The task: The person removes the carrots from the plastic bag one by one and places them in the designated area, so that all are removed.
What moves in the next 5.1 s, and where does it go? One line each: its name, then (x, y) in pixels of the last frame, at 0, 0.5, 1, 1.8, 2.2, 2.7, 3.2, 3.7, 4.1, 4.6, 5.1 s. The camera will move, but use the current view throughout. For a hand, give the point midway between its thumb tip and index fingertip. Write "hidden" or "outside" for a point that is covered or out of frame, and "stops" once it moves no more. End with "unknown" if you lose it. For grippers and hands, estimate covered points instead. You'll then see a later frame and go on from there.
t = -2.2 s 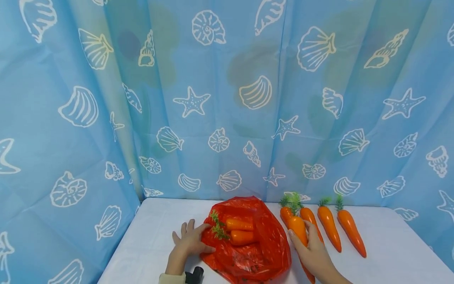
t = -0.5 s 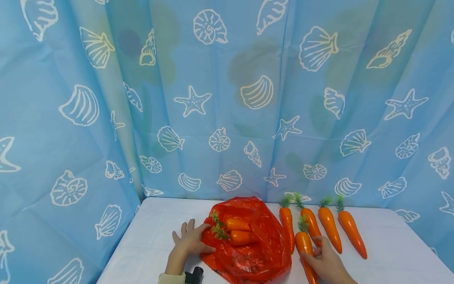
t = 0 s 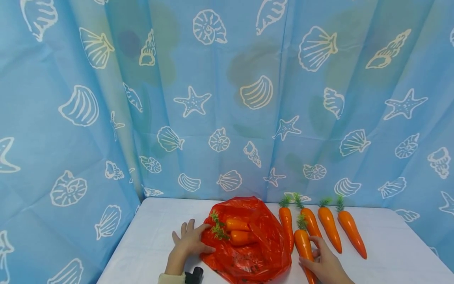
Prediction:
orange toy carrot: (305, 251) (301, 249) (293, 243) stops
right hand: (303, 246) (305, 240) (298, 218) (274, 217) (260, 226) (244, 238) (241, 237) (245, 232) (248, 235) stops

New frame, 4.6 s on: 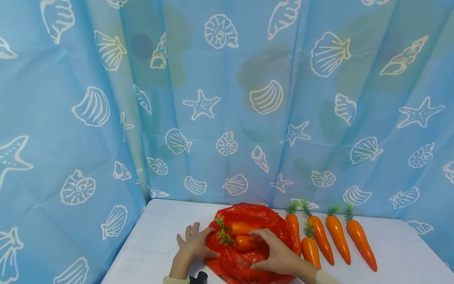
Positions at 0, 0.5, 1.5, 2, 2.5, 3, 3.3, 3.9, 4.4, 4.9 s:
orange toy carrot: (249, 243) (249, 243) (249, 243) (248, 244) (248, 245) (246, 246) (245, 237) (242, 222) (251, 211) (266, 216)
right hand: (252, 244) (251, 242) (250, 236) (248, 241) (247, 240) (243, 242) (242, 234) (238, 216) (247, 204) (262, 207)

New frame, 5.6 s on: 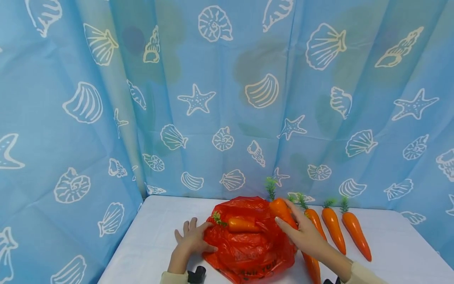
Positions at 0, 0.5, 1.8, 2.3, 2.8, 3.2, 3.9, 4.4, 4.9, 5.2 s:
orange toy carrot: (284, 215) (303, 220) (331, 245) (336, 254) (333, 257) stops
right hand: (279, 205) (293, 209) (328, 231) (331, 247) (332, 256) (335, 258) (340, 236) (308, 212) (277, 211) (266, 211)

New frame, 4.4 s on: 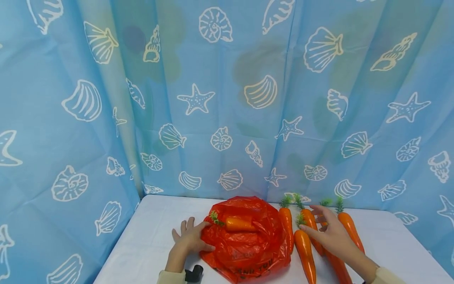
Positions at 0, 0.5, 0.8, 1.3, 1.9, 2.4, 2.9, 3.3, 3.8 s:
orange toy carrot: (240, 224) (240, 224) (240, 224) (240, 224) (240, 224) (240, 224) (239, 229) (237, 210) (263, 197)
right hand: (304, 212) (274, 210) (263, 210) (248, 212) (240, 215) (238, 217) (237, 225) (234, 208) (259, 195)

